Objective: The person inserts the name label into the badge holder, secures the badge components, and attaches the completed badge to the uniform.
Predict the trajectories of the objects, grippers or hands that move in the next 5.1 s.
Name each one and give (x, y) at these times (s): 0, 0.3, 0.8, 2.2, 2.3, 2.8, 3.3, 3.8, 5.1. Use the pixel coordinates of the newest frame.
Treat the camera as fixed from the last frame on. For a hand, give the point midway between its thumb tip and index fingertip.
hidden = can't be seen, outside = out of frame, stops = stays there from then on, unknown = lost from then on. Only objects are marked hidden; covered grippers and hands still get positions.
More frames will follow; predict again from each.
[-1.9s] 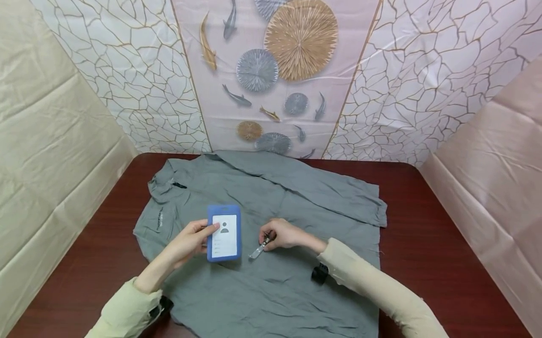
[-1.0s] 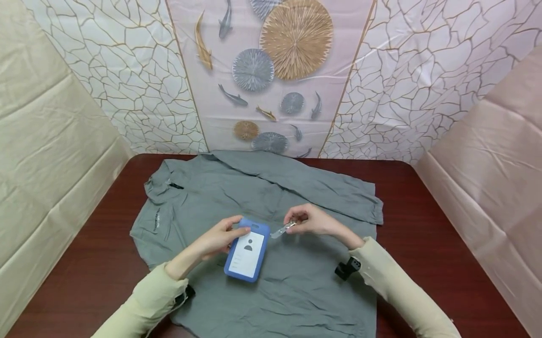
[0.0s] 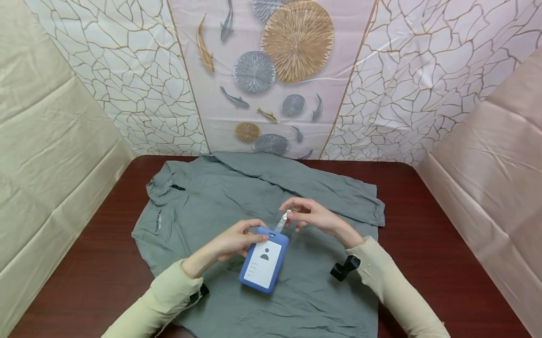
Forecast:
blue badge holder with white ID card: (263, 260) (267, 260) (268, 259) (273, 252) (273, 252) (274, 253) (274, 255) (274, 256) (273, 251)
metal badge clip with clear strap: (284, 220) (278, 222) (274, 215) (279, 210) (279, 210) (280, 211) (281, 213) (282, 214) (282, 207)
right hand: (288, 212) (282, 209) (280, 208) (278, 219) stops

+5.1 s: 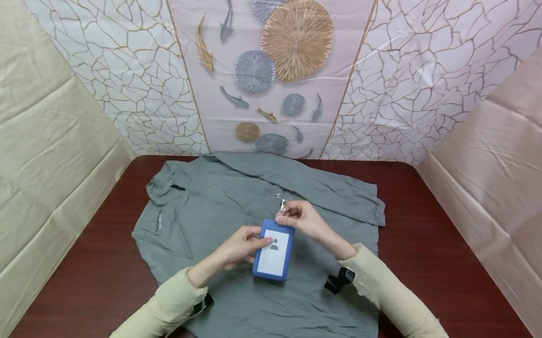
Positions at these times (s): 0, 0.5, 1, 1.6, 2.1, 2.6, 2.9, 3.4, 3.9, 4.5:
blue badge holder with white ID card: (274, 251) (280, 242) (282, 246) (284, 256) (285, 262) (281, 267) stops
metal badge clip with clear strap: (282, 207) (287, 200) (283, 205) (276, 221) stops
left hand: (280, 239) (279, 244) (280, 244) (272, 215) stops
right hand: (282, 218) (288, 204) (287, 199) (278, 217) (277, 219) stops

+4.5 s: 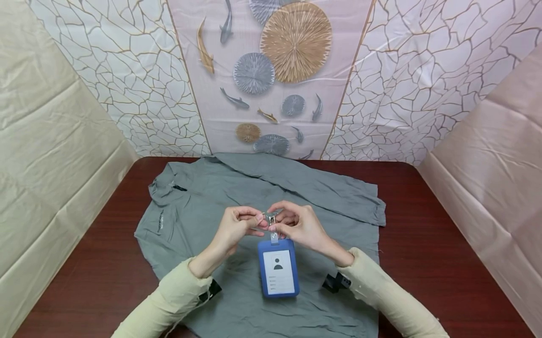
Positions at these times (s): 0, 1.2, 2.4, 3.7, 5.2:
blue badge holder with white ID card: (279, 269) (271, 245) (242, 239) (217, 249) (211, 249)
metal badge clip with clear strap: (272, 223) (252, 215) (217, 210) (194, 223) (189, 224)
left hand: (270, 216) (252, 214) (189, 218) (184, 226) unknown
right hand: (274, 220) (258, 212) (223, 211) (201, 223) (194, 224)

